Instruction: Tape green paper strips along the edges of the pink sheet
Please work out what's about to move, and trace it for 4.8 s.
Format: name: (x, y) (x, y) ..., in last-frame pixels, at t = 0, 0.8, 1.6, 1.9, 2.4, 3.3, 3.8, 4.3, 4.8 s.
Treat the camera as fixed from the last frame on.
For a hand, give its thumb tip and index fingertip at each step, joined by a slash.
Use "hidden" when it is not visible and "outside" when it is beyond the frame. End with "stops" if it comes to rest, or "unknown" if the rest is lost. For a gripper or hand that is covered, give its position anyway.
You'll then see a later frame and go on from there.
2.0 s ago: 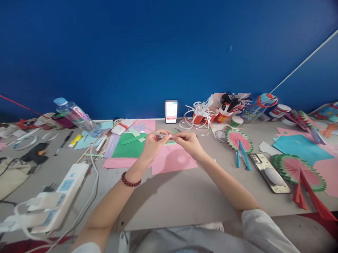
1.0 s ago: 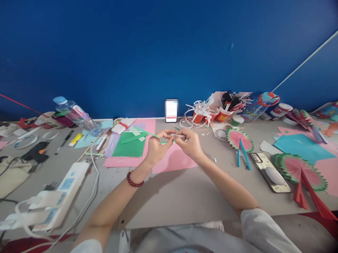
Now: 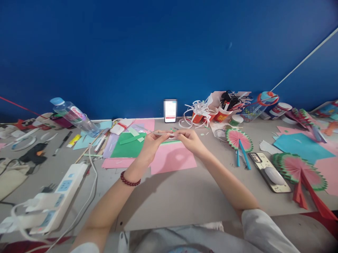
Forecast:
green paper strip: (167, 134) (153, 136) (155, 135) (156, 135) (164, 139) (172, 131) (171, 132) (170, 135) (170, 136)
left hand: (170, 134)/(171, 134) (173, 138)/(171, 141) (174, 140)/(175, 142) (176, 142)/(176, 144) (179, 151)/(177, 154) (174, 137)/(173, 142) (172, 137)/(174, 138) (171, 141)/(172, 147) (171, 141)/(174, 147)
right hand: (175, 135)/(170, 139) (173, 138)/(168, 138) (182, 127)/(181, 132) (175, 134)/(174, 136) (175, 133)/(173, 132) (174, 133)/(176, 133) (176, 135)/(171, 135) (175, 137)/(170, 139) (176, 137)/(171, 139)

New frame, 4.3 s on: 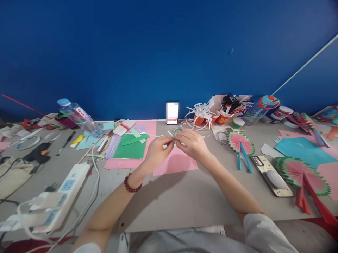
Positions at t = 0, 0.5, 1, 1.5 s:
green paper strip: (172, 137) (172, 137) (173, 139) (179, 140)
right hand: (178, 139)/(173, 141) (178, 139)/(174, 141) (179, 140)/(175, 144) (187, 129)/(188, 131)

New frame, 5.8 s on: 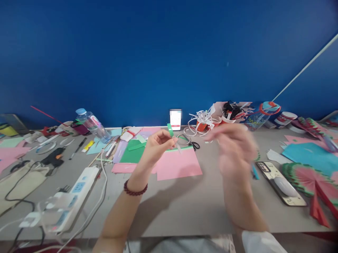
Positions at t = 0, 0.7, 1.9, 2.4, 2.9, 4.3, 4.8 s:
green paper strip: (171, 132) (170, 131) (170, 133) (172, 134) (170, 133) (181, 125) (180, 125)
right hand: (200, 133)/(195, 131) (176, 135)/(177, 136) (177, 136)/(173, 138) (178, 136)/(175, 137) (180, 130)/(179, 132) (183, 130)/(182, 128) (182, 131)/(182, 128)

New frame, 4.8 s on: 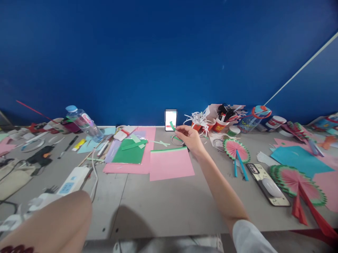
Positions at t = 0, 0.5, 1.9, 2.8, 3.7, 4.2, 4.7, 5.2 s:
green paper strip: (173, 127) (169, 129) (165, 135) (157, 128) (157, 130) (159, 131) stops
white tape backing strip: hidden hidden hidden (179, 128) (194, 120) (194, 119) hidden hidden
right hand: (176, 133)/(175, 130) (174, 134)/(174, 130) (171, 137)/(169, 139) (186, 127)/(189, 130) (198, 121)/(196, 120) (198, 119)/(193, 116) (168, 140)/(168, 132) (171, 137)/(173, 132)

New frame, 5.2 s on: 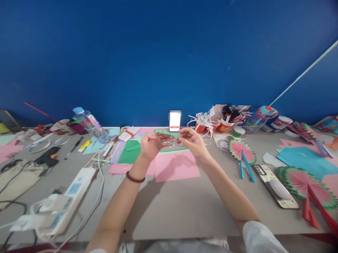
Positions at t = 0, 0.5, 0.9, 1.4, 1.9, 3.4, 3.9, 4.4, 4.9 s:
left hand: (159, 137)/(165, 137) (177, 143)/(178, 140) (173, 142)/(174, 140) (173, 142)/(173, 141) (173, 142)/(174, 141) (175, 145)/(176, 143) (176, 143)/(176, 140) (173, 140)/(173, 135) (175, 140)/(173, 135)
right hand: (179, 138)/(180, 133) (177, 143)/(177, 136) (180, 140)/(177, 137) (177, 144)/(177, 141) (177, 145)/(177, 142) (178, 146)/(180, 143) (179, 146)/(180, 142) (177, 145)/(177, 140) (177, 143)/(178, 138)

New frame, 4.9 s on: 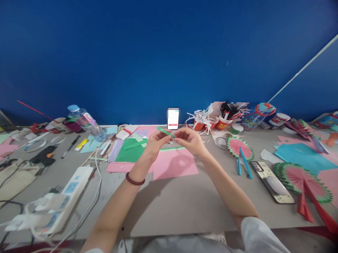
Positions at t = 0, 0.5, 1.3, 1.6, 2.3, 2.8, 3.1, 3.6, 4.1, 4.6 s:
green paper strip: (167, 133) (167, 132) (162, 130) (159, 129) (172, 138) (181, 136) (192, 142) (220, 191) (206, 173) hidden
pink sheet with green edge: (175, 162) (175, 162) (175, 162) (175, 162) (175, 162) (175, 162) (175, 163) (190, 183) (197, 191) (200, 191)
left hand: (172, 137)/(170, 133) (167, 136)/(169, 129) (159, 130)/(158, 128) (156, 128)/(156, 126) (169, 142)/(168, 145) (175, 143)/(175, 147) (172, 163)/(176, 158) (181, 185)/(182, 176) (189, 190)/(188, 175) (190, 204)/(188, 187)
right hand: (174, 140)/(175, 135) (182, 138)/(182, 135) (183, 136)/(178, 137) (183, 132)/(175, 128) (172, 141)/(172, 137) (185, 129)/(182, 129) (193, 138)/(190, 134) (205, 163)/(205, 165) (197, 165)/(195, 164) (183, 167)/(182, 164)

